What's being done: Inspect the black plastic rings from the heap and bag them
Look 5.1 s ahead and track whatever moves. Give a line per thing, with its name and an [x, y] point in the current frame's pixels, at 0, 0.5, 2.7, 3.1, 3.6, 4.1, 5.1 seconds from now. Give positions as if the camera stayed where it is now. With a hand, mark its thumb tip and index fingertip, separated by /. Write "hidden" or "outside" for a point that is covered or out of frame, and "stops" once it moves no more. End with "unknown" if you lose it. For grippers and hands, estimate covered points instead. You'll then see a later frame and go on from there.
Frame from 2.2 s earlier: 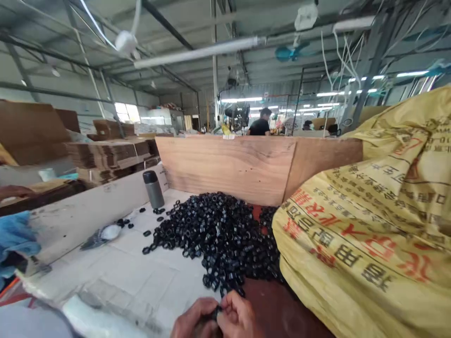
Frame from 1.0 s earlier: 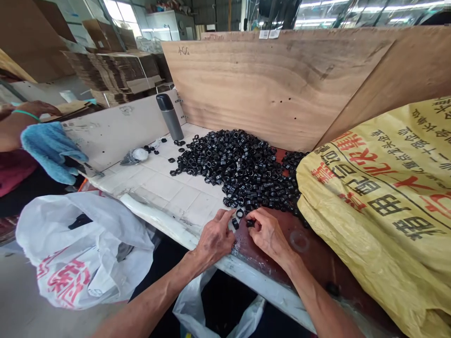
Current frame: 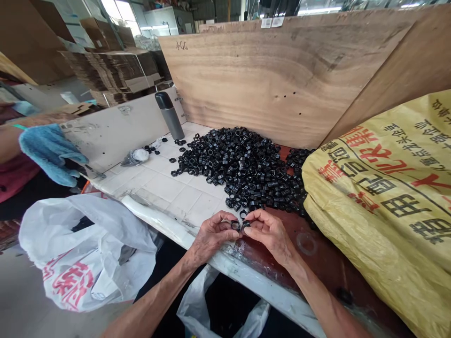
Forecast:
right hand: [246, 228]/[246, 221] [244, 229]/[243, 224] [240, 225]/[238, 229] [243, 227]/[239, 224] [240, 230]/[243, 236] [243, 223]/[241, 232] [256, 225]/[255, 220]

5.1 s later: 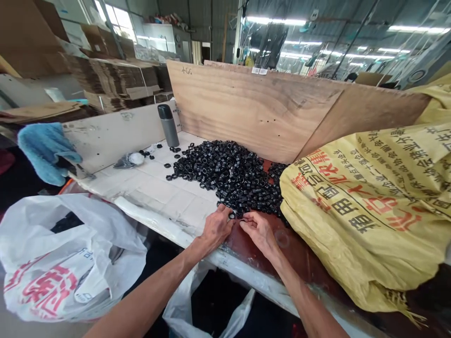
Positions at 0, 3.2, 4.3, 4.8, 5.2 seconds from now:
black plastic ring: [232, 216] [231, 216] [228, 254] hidden hidden
black plastic ring: hidden hidden hidden [238, 213] [228, 220]
left hand: [231, 219]/[233, 212] [233, 221]/[234, 216] [226, 257]/[234, 250] [237, 215]/[240, 211] [227, 226]/[230, 217]

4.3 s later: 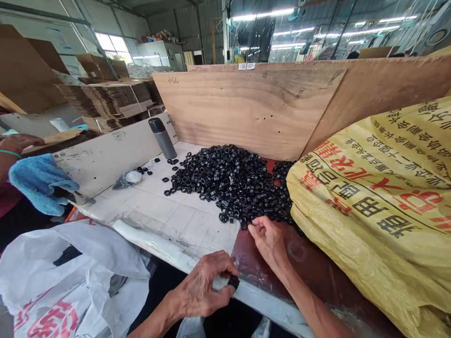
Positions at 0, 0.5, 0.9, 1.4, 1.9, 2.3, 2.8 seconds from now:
black plastic ring: hidden [243, 226] [232, 236] [232, 238] [233, 243] [233, 241] [231, 236]
black plastic ring: hidden [253, 227] [245, 232] [237, 235] hidden hidden hidden
left hand: [232, 286]/[240, 277] [243, 228]/[245, 222] [232, 243]/[234, 232] [232, 244]/[234, 233] [234, 246]/[238, 237] [234, 246]/[236, 237] [230, 242]/[233, 232]
right hand: [251, 226]/[253, 228] [255, 229]/[251, 224] [245, 235]/[246, 232] [239, 238]/[237, 233] [236, 236]/[240, 246] [239, 237]/[241, 246] [235, 243]/[239, 247]

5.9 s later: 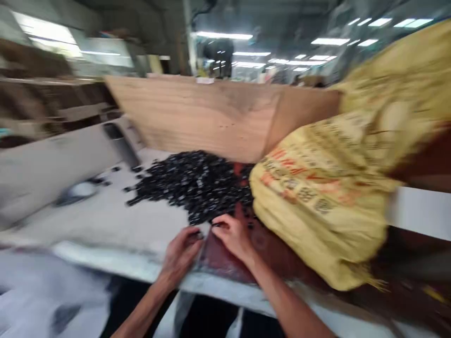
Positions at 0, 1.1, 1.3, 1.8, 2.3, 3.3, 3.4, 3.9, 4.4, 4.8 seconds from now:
right hand: [212, 231]/[208, 226] [199, 241]/[198, 233] [199, 242]/[196, 237] [198, 240]/[199, 242] [199, 239]/[196, 240] [198, 238]/[203, 244] stops

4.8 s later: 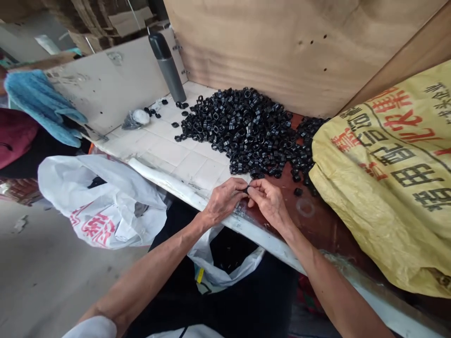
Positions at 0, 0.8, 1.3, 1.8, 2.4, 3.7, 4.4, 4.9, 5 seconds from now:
black plastic ring: hidden hidden hidden [233, 180] [231, 184] [246, 187] stops
left hand: [245, 196]/[248, 191] [247, 190]/[251, 185] [236, 187]/[241, 177] [234, 181]/[234, 178] [233, 187]/[234, 179] [248, 191]/[247, 184] stops
right hand: [249, 189]/[250, 190] [259, 186]/[256, 181] [259, 192]/[252, 182] [255, 189]/[250, 185] [251, 189]/[248, 184] [251, 188]/[250, 190] [252, 187]/[252, 196] [251, 188]/[250, 187] [253, 186]/[251, 189]

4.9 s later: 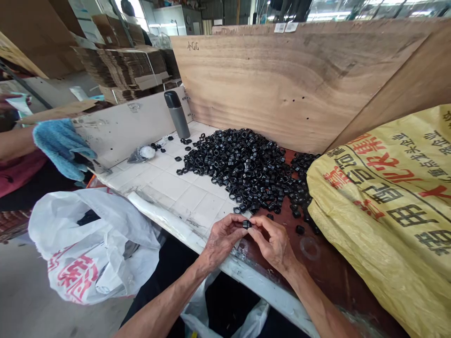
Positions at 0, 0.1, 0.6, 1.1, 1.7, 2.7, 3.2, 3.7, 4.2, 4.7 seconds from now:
black plastic ring: [247, 224] [249, 228] [243, 243] hidden hidden hidden hidden hidden hidden hidden
black plastic ring: hidden hidden hidden [237, 211] [246, 218] hidden hidden [249, 229] [248, 222] [249, 223]
black plastic ring: hidden hidden hidden [265, 220] [254, 219] hidden hidden hidden hidden hidden
left hand: [248, 230]/[248, 222] [249, 231]/[249, 224] [239, 251]/[247, 242] [239, 216]/[237, 206] [248, 223]/[246, 216] unknown
right hand: [252, 227]/[250, 226] [254, 225]/[252, 228] [250, 233]/[252, 239] [266, 221]/[262, 218] [256, 222]/[253, 216] unknown

